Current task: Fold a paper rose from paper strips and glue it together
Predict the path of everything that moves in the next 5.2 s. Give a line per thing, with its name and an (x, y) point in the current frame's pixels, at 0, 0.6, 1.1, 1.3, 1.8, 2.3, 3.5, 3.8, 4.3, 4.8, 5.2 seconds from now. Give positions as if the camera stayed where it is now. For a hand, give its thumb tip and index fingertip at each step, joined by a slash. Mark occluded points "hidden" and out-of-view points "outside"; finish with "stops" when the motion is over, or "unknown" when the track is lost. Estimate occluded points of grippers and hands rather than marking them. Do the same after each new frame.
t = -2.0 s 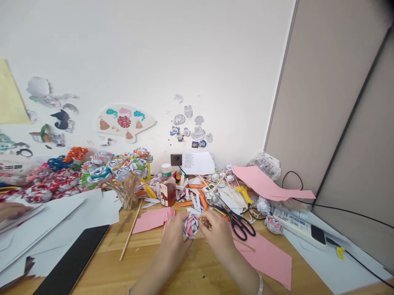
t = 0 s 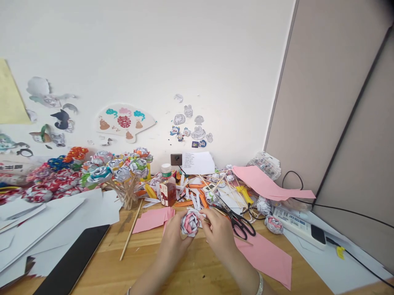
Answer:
thin wooden skewer: (228, 232) (227, 232) (228, 230) (229, 229) (231, 234) (232, 235) (234, 237) (234, 239) (233, 239) (233, 241) (234, 243)
left hand: (191, 228)/(189, 214) (194, 227)/(186, 205) (196, 236)/(193, 209) (195, 230)/(192, 212) (192, 228)/(188, 213) (192, 229)/(189, 214) (189, 229)/(189, 215) stops
right hand: (206, 218)/(198, 216) (205, 220)/(199, 223) (206, 216)/(202, 220) (206, 217)/(201, 210) (201, 220)/(199, 224) (200, 219)/(201, 227) (199, 221)/(196, 227) stops

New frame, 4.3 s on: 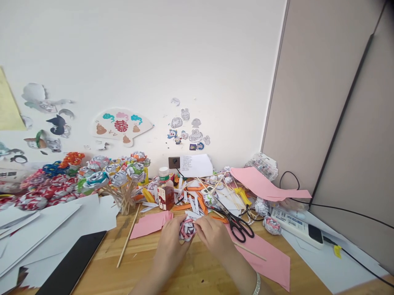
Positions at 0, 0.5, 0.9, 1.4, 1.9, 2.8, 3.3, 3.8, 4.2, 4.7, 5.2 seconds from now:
pink and white paper rose: (187, 229) (188, 230) (187, 229) (187, 229) (187, 230) (187, 231) (187, 231) (187, 230) (184, 227) (184, 227) (181, 223)
thin wooden skewer: (231, 242) (231, 243) (232, 246) (231, 245) (229, 244) (229, 246) (226, 243) (226, 240) (224, 240) (224, 241) (222, 238)
left hand: (189, 232)/(187, 218) (188, 231)/(187, 217) (186, 231)/(187, 218) (186, 231)/(187, 218) (187, 231)/(188, 218) (186, 232)/(187, 218) (184, 230)/(186, 219) (185, 229)/(187, 219) (184, 227)/(183, 218) (186, 227)/(183, 217) (188, 226)/(180, 214)
right hand: (197, 224)/(195, 229) (198, 223)/(195, 228) (196, 224)/(194, 228) (197, 224)/(196, 228) (197, 224)/(196, 226) (196, 227)/(192, 229) (196, 223)/(197, 220) (197, 224)/(193, 227) (196, 227)/(188, 219) stops

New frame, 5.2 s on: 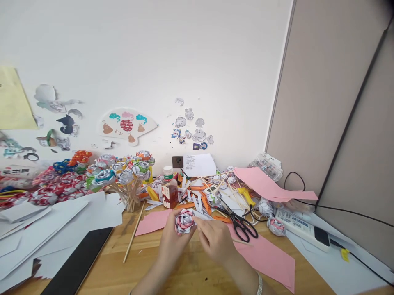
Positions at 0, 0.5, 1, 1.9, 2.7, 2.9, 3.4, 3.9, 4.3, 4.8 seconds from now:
pink and white paper rose: (185, 221) (189, 221) (194, 225) (194, 229) stops
thin wooden skewer: (227, 237) (228, 235) (226, 231) (233, 230) (236, 235) (237, 233) (238, 234) (237, 231) (237, 232) (235, 227)
left hand: (192, 224)/(184, 212) (194, 227)/(187, 211) (197, 235)/(192, 211) (196, 235)/(197, 216) (196, 234)/(198, 216) (195, 234)/(198, 216) stops
right hand: (202, 228)/(192, 218) (202, 223)/(196, 213) (205, 221)/(194, 216) (202, 222)/(199, 224) (202, 223)/(199, 228) (201, 224)/(200, 231) (201, 224)/(198, 223) (201, 224)/(198, 227) stops

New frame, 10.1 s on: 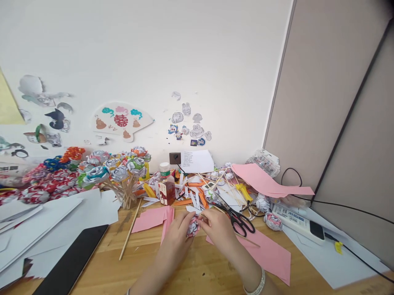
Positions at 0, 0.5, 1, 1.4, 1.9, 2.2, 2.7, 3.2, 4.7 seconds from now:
thin wooden skewer: (230, 232) (233, 225) (233, 227) (232, 226) (227, 229) (226, 228) (227, 229) (231, 222) (229, 226)
left hand: (188, 230)/(197, 215) (190, 228)/(197, 214) (190, 229)/(197, 214) (192, 230)/(195, 213) (192, 229)/(191, 209) (193, 226)/(188, 208) (194, 229)/(191, 211) (194, 232)/(196, 215) (190, 232)/(196, 218)
right hand: (200, 220)/(200, 221) (202, 216)/(199, 222) (202, 216)/(199, 221) (208, 209)/(202, 210) (203, 220)/(195, 221) (202, 220)/(194, 219) (201, 214)/(196, 221) (197, 223)/(194, 226) (195, 221)/(196, 226)

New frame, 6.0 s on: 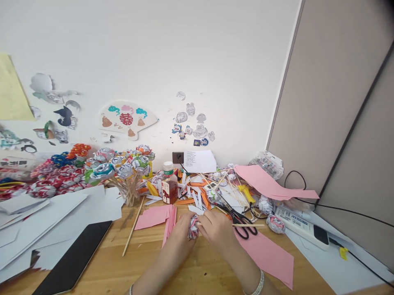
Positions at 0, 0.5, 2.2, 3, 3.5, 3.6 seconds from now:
thin wooden skewer: (233, 225) (233, 223) (224, 221) (232, 222) stops

